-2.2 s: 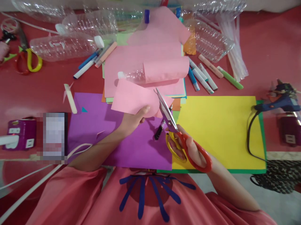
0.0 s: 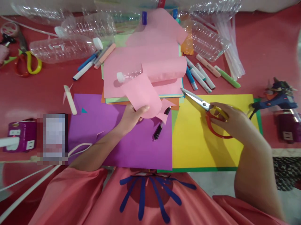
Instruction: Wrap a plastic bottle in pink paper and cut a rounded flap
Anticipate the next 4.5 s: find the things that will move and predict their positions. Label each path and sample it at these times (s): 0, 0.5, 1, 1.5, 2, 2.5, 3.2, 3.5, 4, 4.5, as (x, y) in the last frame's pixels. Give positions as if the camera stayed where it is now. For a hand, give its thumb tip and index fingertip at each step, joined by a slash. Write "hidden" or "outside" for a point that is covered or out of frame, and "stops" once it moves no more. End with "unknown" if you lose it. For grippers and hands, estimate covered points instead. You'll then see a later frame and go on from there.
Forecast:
large scissors with red and yellow handles: (209, 108) (215, 105) (215, 105) (215, 105) (215, 105) (215, 105) (214, 105) (224, 113) (219, 120) (207, 119)
rounded pink paper flap: (143, 96) (154, 106) (158, 112) (167, 117) (160, 109) (154, 110) (154, 108) (155, 108) (154, 105) (158, 106)
left hand: (151, 108)/(142, 114) (158, 117)/(150, 120) (160, 123)/(157, 123) (159, 112)/(153, 109) (157, 117)/(156, 112) (150, 113)/(154, 106) (150, 112)/(154, 102) (151, 111)/(154, 102) (153, 110)/(153, 102) (153, 115)/(159, 107)
right hand: (210, 116)/(208, 105) (174, 108)/(169, 106) (174, 104)/(170, 103) (169, 106)/(170, 105) (162, 110)/(168, 98) (219, 102)/(219, 114) (217, 115)/(217, 103) (214, 120)/(219, 107) (208, 126)/(209, 118) (198, 128)/(197, 116)

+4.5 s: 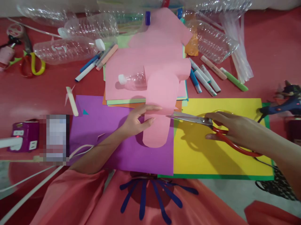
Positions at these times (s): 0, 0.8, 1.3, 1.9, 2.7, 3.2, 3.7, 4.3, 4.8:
large scissors with red and yellow handles: (211, 123) (204, 124) (203, 124) (205, 125) (203, 124) (198, 123) (198, 123) (190, 124) (190, 123)
right hand: (201, 133)/(200, 119) (194, 135)/(191, 121) (194, 136)/(192, 121) (195, 134)/(193, 121) (196, 133)/(192, 121) (189, 133)/(187, 121) (190, 132)/(188, 122) (183, 132)/(181, 120) (183, 132)/(183, 122)

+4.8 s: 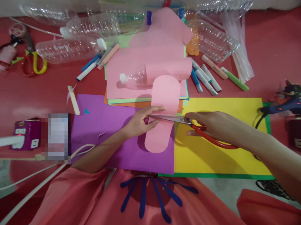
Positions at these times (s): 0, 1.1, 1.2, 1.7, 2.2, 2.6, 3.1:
large scissors with red and yellow handles: (190, 122) (220, 106) stops
rounded pink paper flap: (164, 109) (147, 85) (148, 85) (149, 85) (149, 86) (149, 86) (148, 83)
pink paper scrap: hidden (167, 110) (167, 110) (165, 110) (216, 77) (215, 66) (219, 69)
black pen: hidden (165, 127) (165, 127) (165, 127) (165, 127) (165, 127) (178, 123)
left hand: (159, 121)/(165, 110) (143, 104)/(148, 97) (143, 104)/(148, 98) (143, 105)/(149, 99) (142, 106)/(150, 100) (145, 101)/(149, 101) (141, 102)/(146, 93)
right hand: (184, 131)/(183, 121) (221, 107)/(220, 99) (197, 109)/(196, 102) (162, 113)/(161, 111) (226, 80)/(213, 75) (201, 80)/(200, 70) (177, 120)/(171, 119)

